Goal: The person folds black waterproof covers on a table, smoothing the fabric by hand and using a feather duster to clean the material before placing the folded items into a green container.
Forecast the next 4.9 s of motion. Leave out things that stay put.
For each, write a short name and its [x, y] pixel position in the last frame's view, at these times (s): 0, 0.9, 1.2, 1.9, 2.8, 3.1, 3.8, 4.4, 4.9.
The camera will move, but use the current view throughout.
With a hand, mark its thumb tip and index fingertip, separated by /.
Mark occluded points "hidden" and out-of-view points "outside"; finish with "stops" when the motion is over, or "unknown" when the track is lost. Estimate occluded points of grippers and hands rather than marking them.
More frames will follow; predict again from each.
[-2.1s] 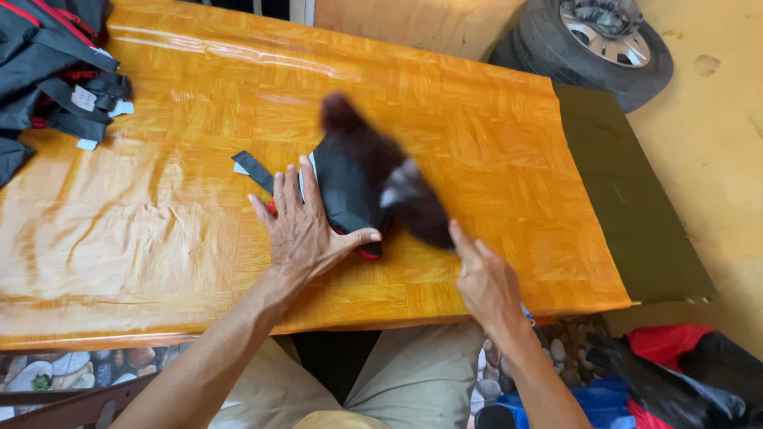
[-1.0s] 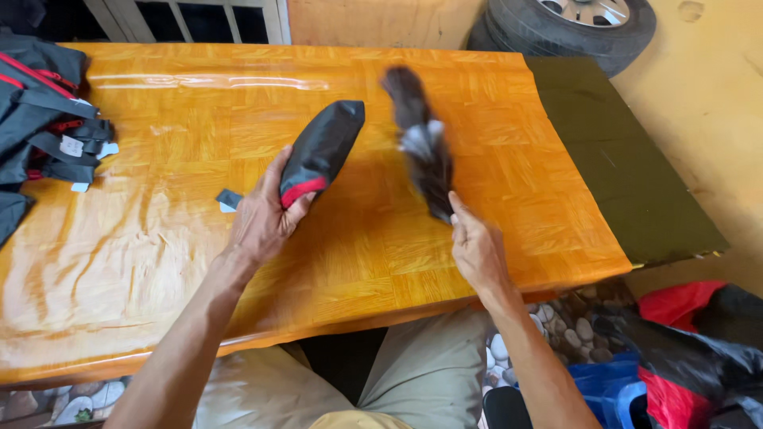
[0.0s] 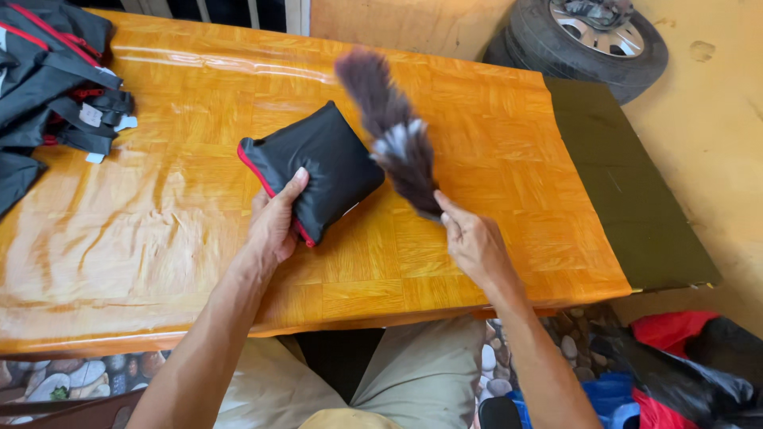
black zip pouch with red trim: [312, 170] [260, 154] [298, 182] [294, 192] [314, 201] [314, 204] [334, 185] [254, 210] [254, 219]
feather duster with blue handle: [405, 157] [538, 173] [598, 190] [587, 195] stops
left hand: [311, 175]/[301, 180] [240, 173]/[247, 160] [288, 185]/[275, 194] [330, 203]/[299, 158] [315, 184]/[307, 153] [312, 183]/[302, 155] [275, 169]/[286, 168] [267, 198]/[254, 168] [277, 214]/[249, 158]
right hand: [450, 229]/[436, 204] [547, 230]/[550, 222] [594, 247]/[604, 232] [301, 164]/[294, 137] [300, 168]/[316, 151] [299, 172]/[315, 156] [411, 127]/[385, 129] [266, 192]/[277, 166] [277, 175]/[307, 183]

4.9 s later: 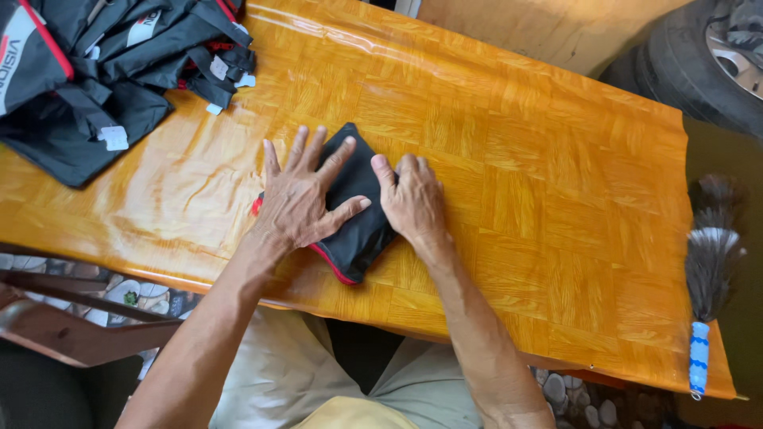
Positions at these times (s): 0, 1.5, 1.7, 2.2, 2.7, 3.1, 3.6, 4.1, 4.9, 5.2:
black zip pouch with red trim: [340, 205] [268, 238] [108, 289] outside outside outside outside hidden hidden hidden
left hand: [367, 209]/[354, 145] [171, 273]/[165, 235] outside/[23, 334] outside outside outside outside [250, 274]/[237, 201] [561, 392]/[588, 360] [556, 380]/[579, 348]
right hand: [374, 167]/[397, 180] [316, 236]/[312, 202] [181, 282]/[187, 250] outside outside outside outside [401, 364]/[425, 328] outside outside

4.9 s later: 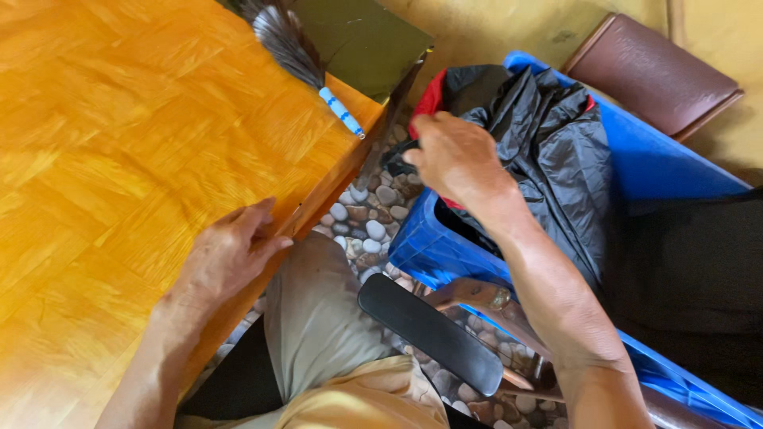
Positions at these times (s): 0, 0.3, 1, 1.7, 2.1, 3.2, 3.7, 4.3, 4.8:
feather duster with blue handle: [292, 50] [292, 50] [292, 50] [292, 50] [292, 50] [292, 50] [292, 50] [292, 50] [165, 46]
black waterproof cover: [551, 173] [552, 160] [557, 164] [557, 151] [550, 163] [531, 132] [234, 216] outside outside
left hand: [288, 247]/[274, 207] [281, 243]/[262, 208] [441, 157]/[448, 152] [489, 132]/[496, 143] [519, 169]/[528, 166] [553, 43]/[529, 24] unknown
right hand: [412, 164]/[423, 147] [525, 167]/[533, 161] [602, 180]/[615, 158] [510, 176]/[515, 162] [542, 178]/[553, 153] [547, 179]/[537, 172] [465, 204]/[474, 184] [238, 89]/[198, 97] [243, 51]/[269, 19]

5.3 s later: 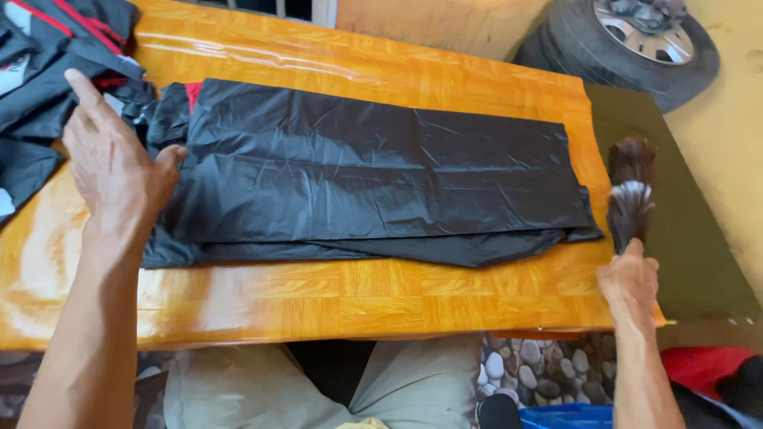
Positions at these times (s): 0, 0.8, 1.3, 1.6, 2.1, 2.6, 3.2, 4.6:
feather duster with blue handle: [631, 217] [505, 184] [401, 210] [559, 226] [280, 239] [293, 185] [630, 208] [640, 210]
left hand: [196, 161]/[92, 92] [308, 208]/[258, 150] [310, 211]/[259, 151] [300, 206]/[246, 147] [251, 269]/[135, 211] [293, 244]/[253, 197] [297, 237]/[251, 191] [216, 250]/[129, 203]
right hand: [620, 271]/[635, 251] [533, 261]/[529, 231] [472, 297]/[461, 251] [561, 301]/[570, 265] [370, 283]/[339, 261] [371, 250]/[348, 215] [636, 271]/[640, 248] [458, 258]/[452, 226]

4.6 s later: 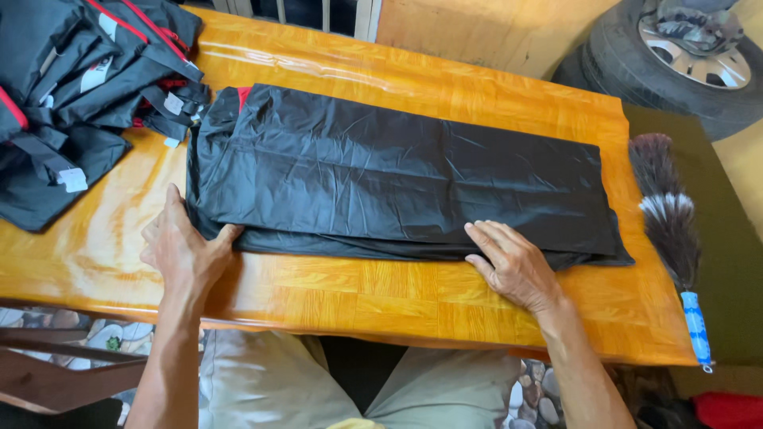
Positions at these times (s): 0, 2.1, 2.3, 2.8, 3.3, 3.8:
feather duster with blue handle: [674, 236] [674, 236] [674, 236] [664, 241] [365, 143] [388, 140]
black waterproof cover: [399, 179] [361, 209] [346, 205] [361, 210] [398, 207] [398, 207]
right hand: [471, 265]/[466, 233] [450, 78]/[455, 28] [527, 119]/[546, 84] [674, 319]/[702, 315] [423, 263]/[417, 222] [442, 222]/[430, 189]

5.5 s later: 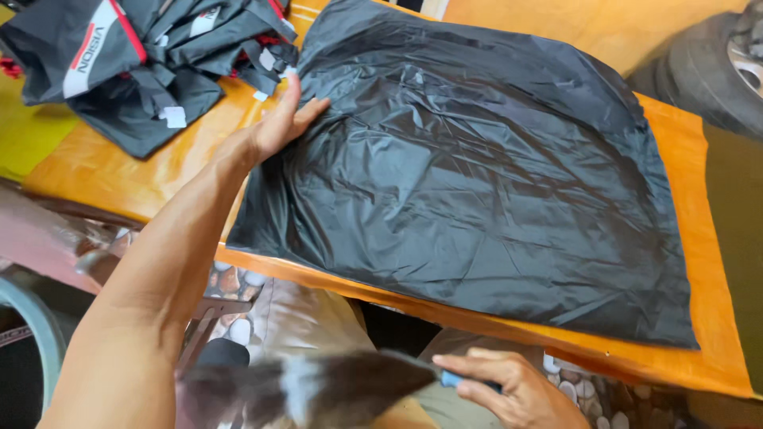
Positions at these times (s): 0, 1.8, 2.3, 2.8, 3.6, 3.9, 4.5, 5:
feather duster with blue handle: [340, 387] [748, 255] stops
black waterproof cover: [465, 179] [446, 165] [456, 172] [473, 160] [459, 161] [447, 167] [443, 166] [437, 181]
right hand: [460, 387]/[436, 362] [730, 328]/[755, 308] [676, 319]/[685, 310] [668, 344]/[666, 345] [662, 309]/[660, 318] [666, 322]/[661, 315] [662, 321]/[658, 317] [654, 318]/[669, 323]

